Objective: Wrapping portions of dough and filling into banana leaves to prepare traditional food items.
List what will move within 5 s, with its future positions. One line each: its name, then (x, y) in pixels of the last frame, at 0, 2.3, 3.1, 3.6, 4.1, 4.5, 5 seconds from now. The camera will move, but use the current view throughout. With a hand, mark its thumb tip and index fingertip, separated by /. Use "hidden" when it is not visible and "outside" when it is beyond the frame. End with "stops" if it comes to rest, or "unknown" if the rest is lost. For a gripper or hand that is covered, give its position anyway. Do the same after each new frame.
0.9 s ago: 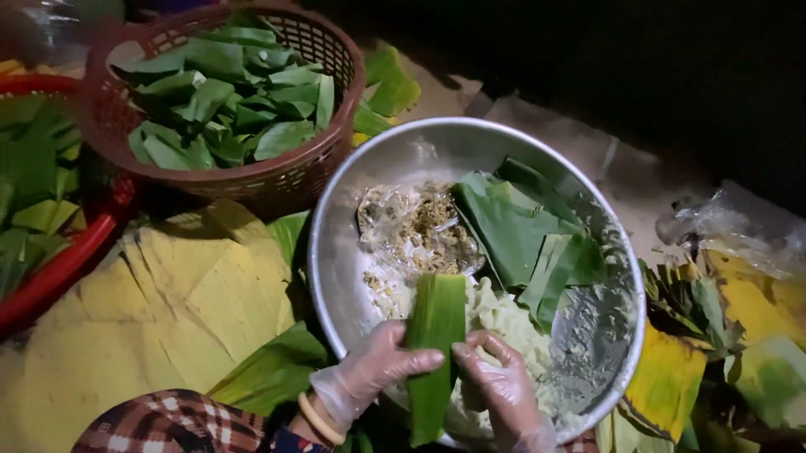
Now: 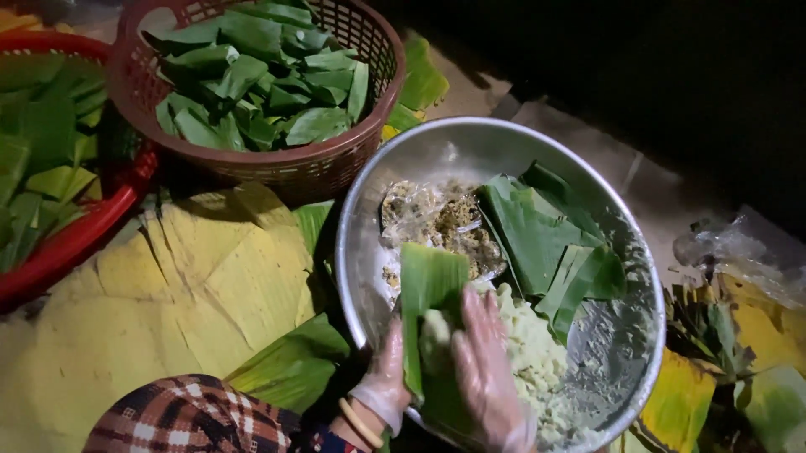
banana leaf wrapper: (431, 315) outside outside outside (416, 424) (407, 389) (308, 66)
left hand: (405, 299)/(432, 289) outside outside outside/(480, 437) (425, 397)/(435, 383) (389, 328)/(413, 373) (402, 230)/(393, 210)

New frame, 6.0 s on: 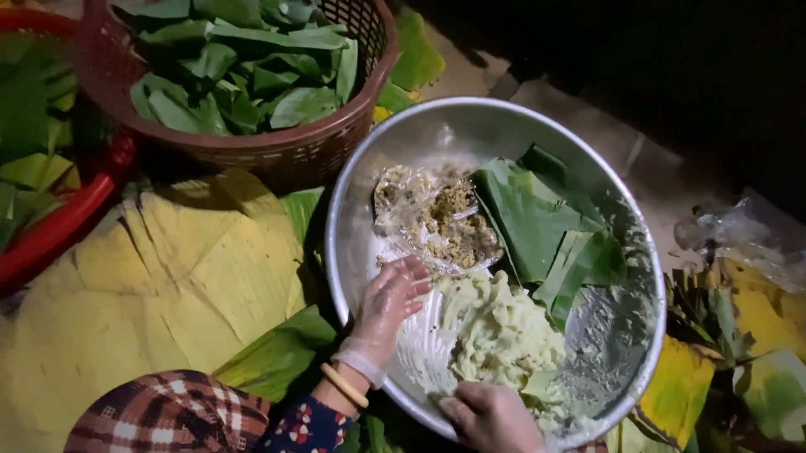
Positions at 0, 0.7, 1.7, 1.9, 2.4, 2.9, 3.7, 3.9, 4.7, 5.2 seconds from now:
pale dough portion: hidden (444, 339) (448, 326) (432, 314) (414, 335) (428, 314) (439, 305) (423, 311) (424, 304) (454, 324)
pinch of brown filling: hidden hidden hidden hidden hidden (475, 235) (458, 310) hidden hidden hidden
left hand: (412, 277)/(422, 266) (438, 311)/(455, 314) (439, 306)/(460, 290) (431, 301)/(442, 297) (407, 296)/(412, 286) (424, 291)/(429, 274) (410, 296)/(428, 258) (417, 285)/(435, 263) (437, 300)/(435, 282) (434, 303)/(472, 288)
right hand: (450, 410)/(454, 413) (440, 350)/(430, 317) (450, 350)/(448, 313) (417, 338)/(411, 332) (449, 238)/(449, 237) (478, 263)/(479, 239) (454, 321)/(462, 293) (445, 323)/(450, 276) (432, 328)/(431, 309) (445, 340)/(477, 289)

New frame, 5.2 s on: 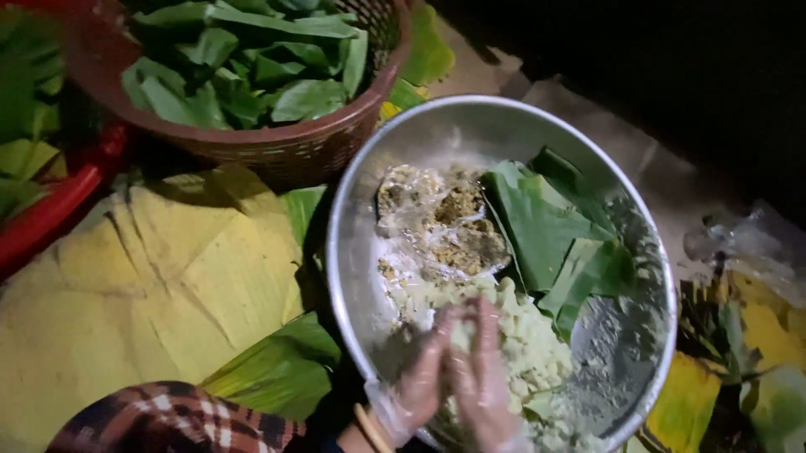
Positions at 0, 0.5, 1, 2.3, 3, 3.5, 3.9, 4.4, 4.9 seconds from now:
banana leaf wrapper: (534, 229) (534, 229) (541, 253) (489, 310) (597, 374) (512, 372) (491, 407) (446, 399) (393, 322)
pale dough portion: (461, 336) (570, 408) (557, 422) (561, 422) outside (512, 452) (472, 445) (431, 437) hidden
narrow banana leaf strip: (570, 283) (570, 283) (570, 283) (539, 403) hidden hidden (623, 403) (514, 367) (488, 335)
broad banana leaf piece: hidden hidden hidden hidden hidden hidden hidden (566, 432) (579, 386)
left hand: (442, 314)/(480, 299) (452, 335)/(454, 308) (530, 300)/(540, 285) (495, 344)/(520, 287) outside/(658, 440) unknown
right hand: (450, 351)/(485, 300) (578, 408)/(565, 374) (568, 426)/(565, 383) (573, 399)/(564, 373) outside/(688, 443) outside/(549, 414) outside (606, 353)/(597, 340) (391, 397)/(371, 353)

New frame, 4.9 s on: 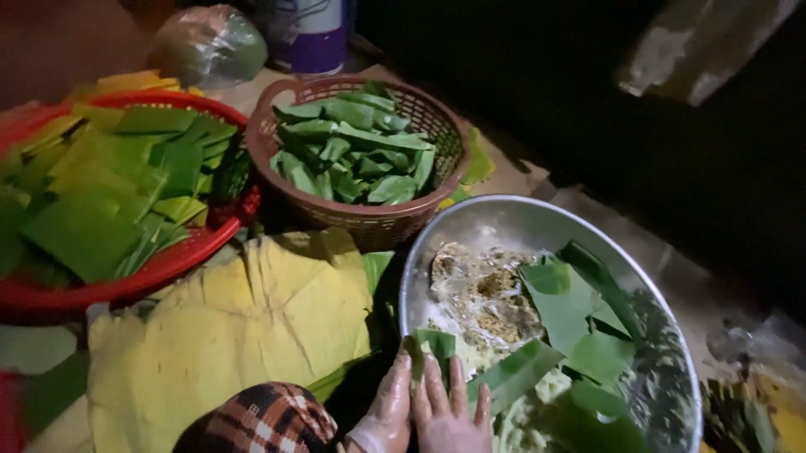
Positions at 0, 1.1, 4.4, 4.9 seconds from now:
banana leaf wrapper: (433, 359) (452, 363) outside outside
left hand: (402, 358)/(424, 348) (413, 351)/(445, 350) outside outside
right hand: (431, 419)/(417, 378) (481, 408)/(443, 373) unknown

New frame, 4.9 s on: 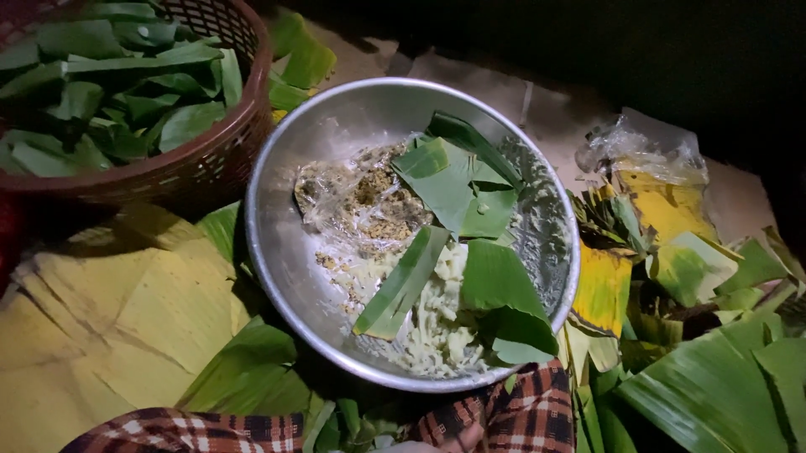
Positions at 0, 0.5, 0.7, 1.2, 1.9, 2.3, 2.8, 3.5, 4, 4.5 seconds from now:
banana leaf wrapper: (417, 391) (381, 356) (329, 343) (318, 329) (100, 114) (133, 78) stops
broad banana leaf piece: (505, 293) (505, 293) (505, 293) (505, 293) (501, 290) (550, 247) (387, 268) (388, 258) (387, 257) (347, 242)
left hand: (430, 427)/(437, 398) (368, 339)/(386, 315) (306, 325)/(334, 301) (305, 303)/(320, 291) (23, 127)/(80, 126) (296, 249)/(314, 228) (361, 275)/(367, 264) (343, 271)/(322, 250) (351, 275)/(333, 257) (332, 276)/(290, 199)

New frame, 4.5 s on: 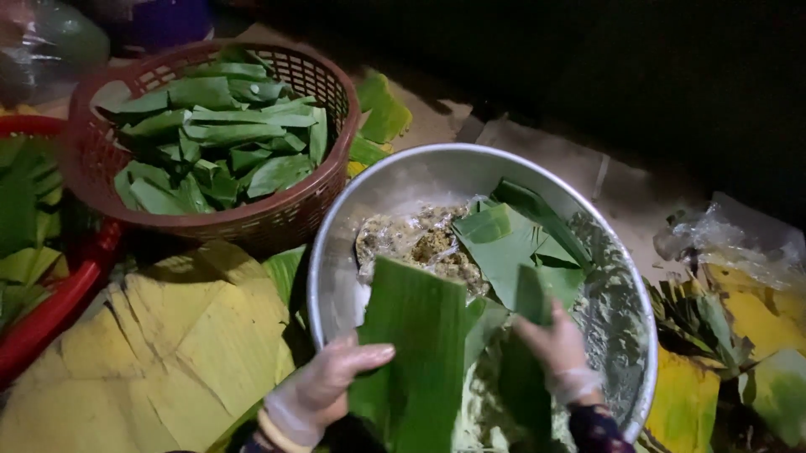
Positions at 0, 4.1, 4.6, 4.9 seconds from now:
left hand: (386, 358)/(356, 265) (692, 399)/(674, 382) (462, 439)/(456, 445) outside/(661, 389)

